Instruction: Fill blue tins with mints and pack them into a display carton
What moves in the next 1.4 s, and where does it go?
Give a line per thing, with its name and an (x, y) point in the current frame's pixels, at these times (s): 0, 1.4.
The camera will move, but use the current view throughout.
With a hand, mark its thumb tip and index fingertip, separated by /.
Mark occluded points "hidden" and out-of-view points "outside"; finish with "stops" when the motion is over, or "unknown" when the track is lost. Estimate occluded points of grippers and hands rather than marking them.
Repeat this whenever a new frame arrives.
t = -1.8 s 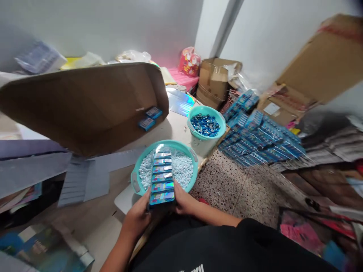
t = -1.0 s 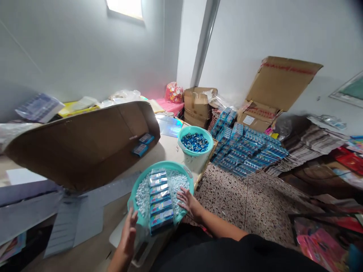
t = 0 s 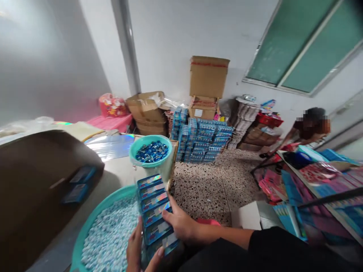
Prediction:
plastic-wrapped pack of blue boxes: (157, 216) (184, 118)
right hand: (160, 211)/(158, 192) (184, 119)/(185, 118)

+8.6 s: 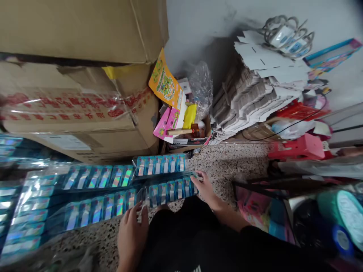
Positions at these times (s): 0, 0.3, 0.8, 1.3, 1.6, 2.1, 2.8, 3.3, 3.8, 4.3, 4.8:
left hand: (147, 206)/(143, 203) (147, 204)/(142, 203) (160, 202)/(151, 191) (193, 193)/(189, 173) (195, 190)/(190, 172) (197, 187)/(191, 173) (192, 190)/(188, 174) (148, 202)/(145, 183) (148, 194)/(138, 185) (143, 207)/(133, 203) unknown
right hand: (192, 177)/(193, 173) (196, 179)/(197, 181) (193, 183)/(195, 179) (197, 174)/(191, 178) (197, 174)/(192, 178) (195, 174)/(192, 182) (193, 178)/(193, 177) (189, 187)/(193, 183) (192, 186)/(197, 187) (194, 186)/(196, 180) (191, 180)/(189, 180)

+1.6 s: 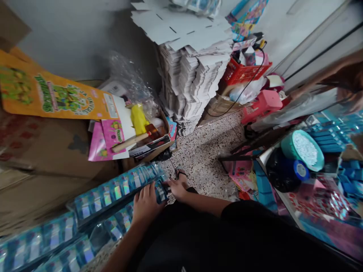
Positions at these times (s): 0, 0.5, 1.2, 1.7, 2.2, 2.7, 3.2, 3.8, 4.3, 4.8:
plastic-wrapped pack of blue boxes: (133, 214) (133, 213) (132, 212) (134, 212) (136, 212) stops
left hand: (164, 196)/(153, 181) (165, 193)/(155, 181) (158, 200)/(147, 186) (111, 238)/(98, 221) (107, 231)/(94, 225) (93, 255)/(84, 254) unknown
right hand: (164, 178)/(162, 184) (161, 180)/(161, 189) (157, 187)/(159, 185) (155, 197)/(160, 191) (160, 194)/(165, 193) (161, 194)/(163, 186) (158, 188)/(158, 188) (169, 192)/(152, 180) (162, 186)/(153, 188) (161, 186)/(154, 189)

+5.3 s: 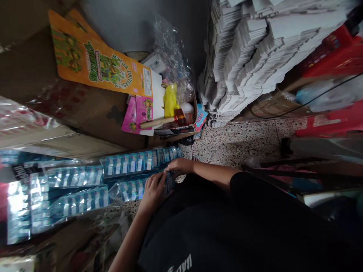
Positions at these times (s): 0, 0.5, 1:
plastic-wrapped pack of blue boxes: (142, 189) (143, 189) (130, 205)
left hand: (170, 187)/(168, 173) (165, 192)/(161, 177) (161, 205)/(157, 191)
right hand: (171, 180)/(166, 175) (167, 175)/(163, 172) (169, 183)/(162, 181)

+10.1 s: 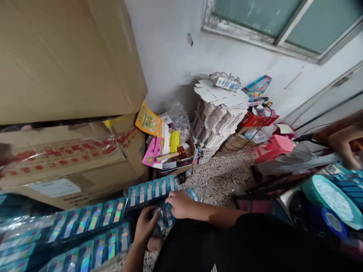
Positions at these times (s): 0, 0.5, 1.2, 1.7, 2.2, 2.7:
plastic-wrapped pack of blue boxes: (173, 210) (174, 214) (176, 216) (177, 216) (178, 217) (179, 214)
left hand: (161, 210)/(157, 209) (155, 216)/(156, 212) (156, 216)/(156, 212) (158, 223)/(161, 216) (160, 227)/(160, 223) (159, 227)/(161, 223)
right hand: (172, 211)/(165, 205) (180, 226)/(167, 206) (185, 225)/(171, 208) (185, 225)/(171, 207) (184, 223)/(173, 210) (182, 215)/(173, 210)

